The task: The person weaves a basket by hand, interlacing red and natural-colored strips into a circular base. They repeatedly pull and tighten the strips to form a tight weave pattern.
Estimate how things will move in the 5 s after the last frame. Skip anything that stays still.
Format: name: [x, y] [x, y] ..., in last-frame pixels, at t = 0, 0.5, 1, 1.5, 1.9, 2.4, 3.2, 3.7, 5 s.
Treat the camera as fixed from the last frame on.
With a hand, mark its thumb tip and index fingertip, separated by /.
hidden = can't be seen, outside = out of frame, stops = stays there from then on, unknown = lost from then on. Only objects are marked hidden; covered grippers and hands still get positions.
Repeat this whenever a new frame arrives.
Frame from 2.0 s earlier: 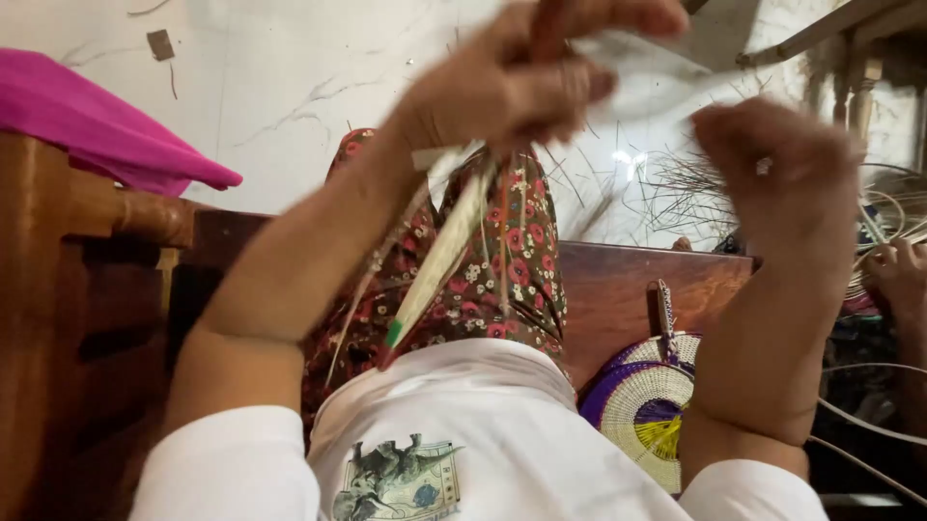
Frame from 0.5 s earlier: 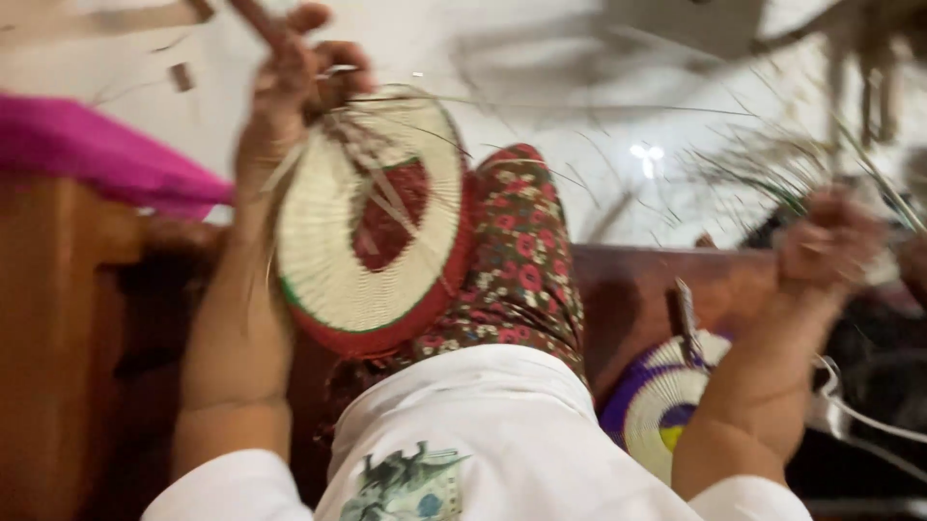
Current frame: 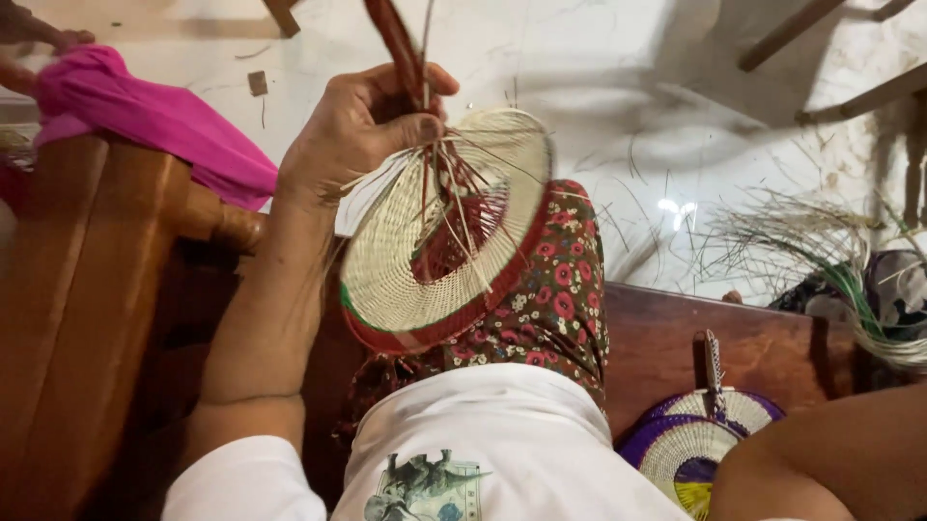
red and cream woven fan with bundled strip handle: [446, 217] [504, 250] [504, 248] [495, 248] [497, 250] [507, 249] [516, 250] stops
long loose cream strip: hidden hidden [610, 208] [539, 195] [534, 201] [526, 175] [529, 201] [543, 212] [541, 233]
left hand: [444, 126]/[452, 91] [509, 191]/[532, 158] [517, 182]/[515, 152] [514, 180]/[527, 163] [515, 174]/[533, 156] [507, 204]/[534, 175] [527, 189]/[512, 191] [528, 186]/[511, 199] [529, 196]/[506, 204]

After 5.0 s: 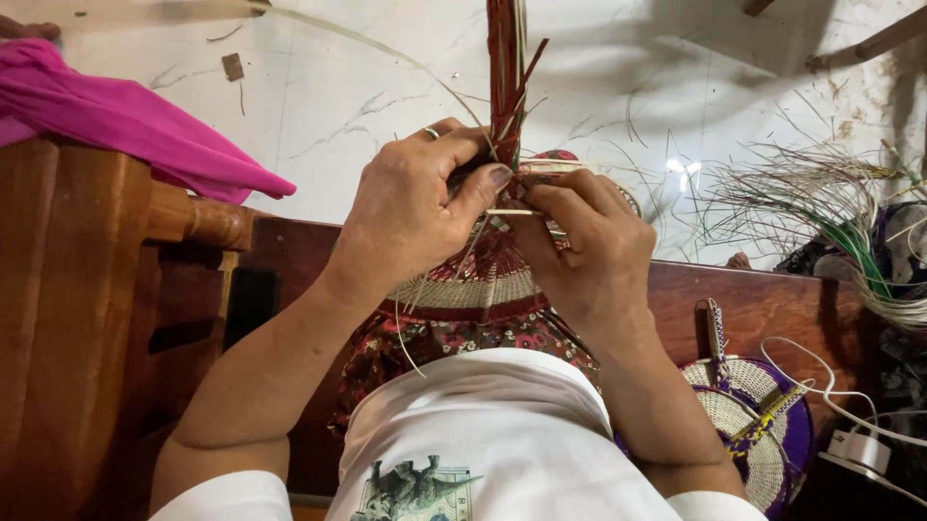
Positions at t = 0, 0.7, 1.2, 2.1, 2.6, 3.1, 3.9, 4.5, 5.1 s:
red and cream woven fan with bundled strip handle: [497, 236] [501, 233] [507, 232] [510, 234] [517, 243] [506, 221] [514, 231] stops
long loose cream strip: [519, 213] [537, 206] [569, 198] [656, 185] [667, 183] [683, 170] [537, 267] [535, 266] [555, 276]
left hand: [501, 172]/[477, 182] [506, 173]/[491, 178] [507, 171]/[486, 181] [515, 175]/[511, 150] [515, 189]/[509, 159] [489, 173]/[479, 182] [500, 177]/[495, 184] [505, 181]/[516, 172] [508, 177]/[512, 179]
right hand: [527, 206]/[525, 200] [532, 207]/[538, 188] [553, 214]/[544, 219] [543, 224]/[545, 198] [539, 202]/[536, 173] [500, 249]/[514, 285] [542, 213]/[559, 221] [557, 224]/[534, 217] [550, 247]/[552, 225]

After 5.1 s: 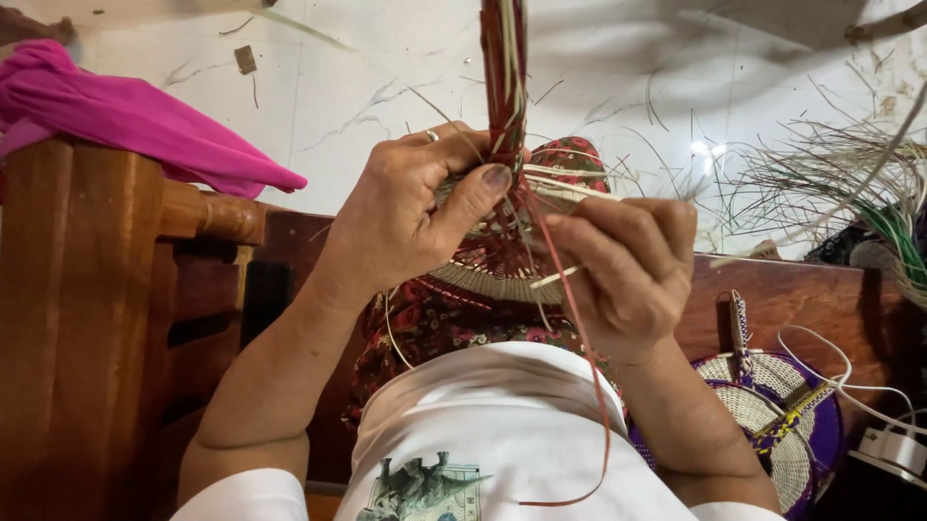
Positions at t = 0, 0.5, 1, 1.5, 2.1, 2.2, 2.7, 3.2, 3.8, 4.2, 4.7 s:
red and cream woven fan with bundled strip handle: [507, 234] [508, 243] [502, 223] [516, 242] [516, 252] [522, 252] [509, 249] [505, 238] [511, 208] [504, 222] [508, 256]
long loose cream strip: [558, 276] [520, 222] [459, 274] [549, 298] [586, 257] [755, 348] [530, 216] [501, 250] [557, 223] [520, 279] [539, 216]
left hand: [505, 173]/[512, 174] [516, 192]/[517, 160] [498, 178]/[504, 177] [500, 180]/[494, 169] [514, 199]/[515, 169] [513, 205]/[516, 170] [507, 193]/[506, 186] [504, 182]/[522, 164] [477, 129]/[500, 117] [471, 156]/[495, 128] [487, 196]/[507, 166]
right hand: [552, 246]/[554, 222] [525, 191]/[529, 176] [481, 275]/[486, 250] [581, 270]/[550, 255] [542, 251]/[543, 218] [554, 230]/[533, 206] [523, 226]/[537, 187] [531, 213]/[537, 220] [570, 236]/[579, 194] [530, 269]/[539, 257] [524, 227]/[527, 219]

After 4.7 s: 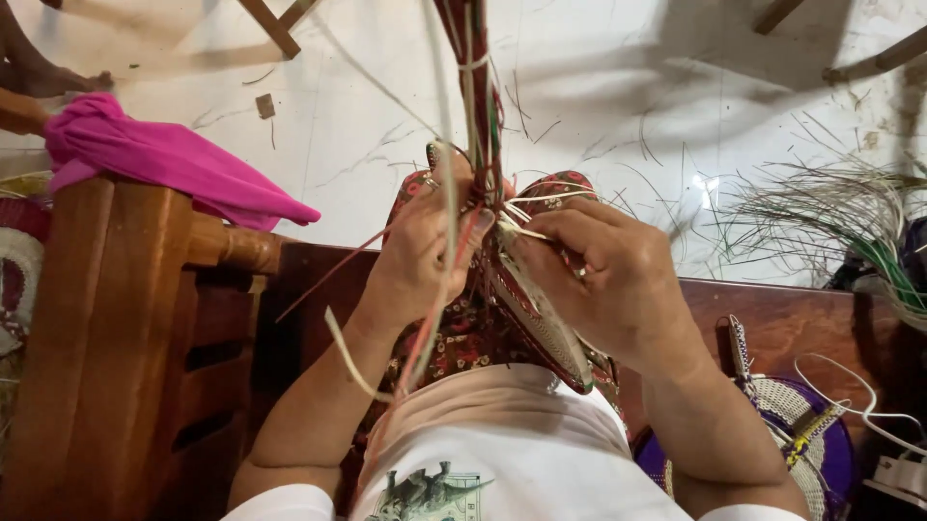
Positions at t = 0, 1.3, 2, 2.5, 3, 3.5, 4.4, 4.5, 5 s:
red and cream woven fan with bundled strip handle: [507, 272] [498, 253] [503, 258] [508, 253] [513, 259] [513, 260] [505, 238] [500, 210] [490, 237]
long loose cream strip: [533, 234] [539, 223] [525, 234] [465, 326] [525, 225] [515, 234] [617, 271] [736, 113] [519, 209]
left hand: [488, 220]/[505, 194] [466, 185]/[496, 176] [480, 199]/[509, 183] [499, 204]/[517, 184] [497, 203]/[519, 178] [503, 205]/[522, 181] [484, 181]/[503, 168] [453, 129]/[474, 135] [477, 184]/[502, 166]
right hand: [520, 245]/[522, 237] [529, 237]/[521, 228] [527, 244]/[521, 241] [494, 302]/[488, 285] [521, 232]/[528, 215] [524, 233]/[525, 221] [593, 187]/[549, 167] [670, 140]/[630, 74] [506, 228]/[507, 212]

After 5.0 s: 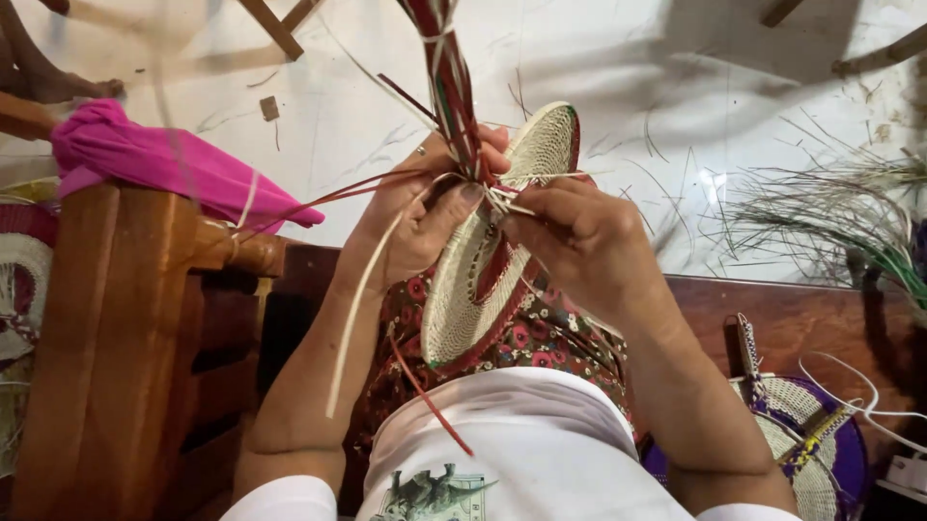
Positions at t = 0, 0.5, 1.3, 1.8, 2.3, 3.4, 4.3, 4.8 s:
long loose cream strip: [521, 210] [512, 213] [506, 218] [489, 219] [490, 212] [540, 174] [510, 241] [521, 245]
left hand: [478, 186]/[504, 167] [472, 193]/[486, 168] [457, 200]/[470, 154] [474, 195]/[479, 182] [475, 183]/[479, 190] [452, 207]/[478, 185] [471, 201]/[490, 192] [462, 200]/[481, 193]
right hand: [509, 230]/[509, 213] [507, 235]/[494, 228] [496, 227]/[497, 218] [482, 224]/[485, 225] [507, 220]/[481, 218] [514, 210]/[488, 180] [516, 239]/[525, 231] [515, 248]/[517, 236]

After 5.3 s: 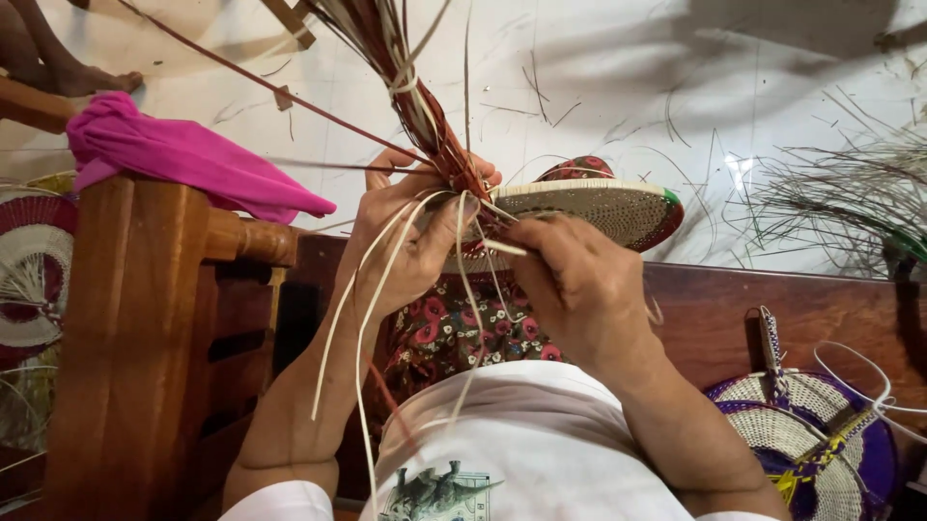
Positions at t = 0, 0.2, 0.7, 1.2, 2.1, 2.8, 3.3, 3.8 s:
red and cream woven fan with bundled strip handle: [498, 220] [504, 218] [497, 229] [504, 229] [487, 228] [507, 237] [515, 255] [524, 247]
long loose cream strip: [507, 247] [489, 267] [513, 222] [539, 224] hidden [544, 294] [518, 231] [542, 230]
left hand: [461, 195]/[488, 193] [457, 197]/[493, 186] [469, 196]/[499, 178] [480, 202]/[502, 182] [467, 220]/[496, 206] [462, 208]/[481, 185] [479, 217]/[495, 227] [488, 201]/[507, 202]
right hand: [515, 247]/[511, 238] [505, 264]/[500, 253] [512, 221]/[521, 211] [536, 232]/[543, 223] [496, 223]/[473, 214] [555, 298]/[560, 264] [523, 240]/[513, 214] [542, 229]/[539, 219]

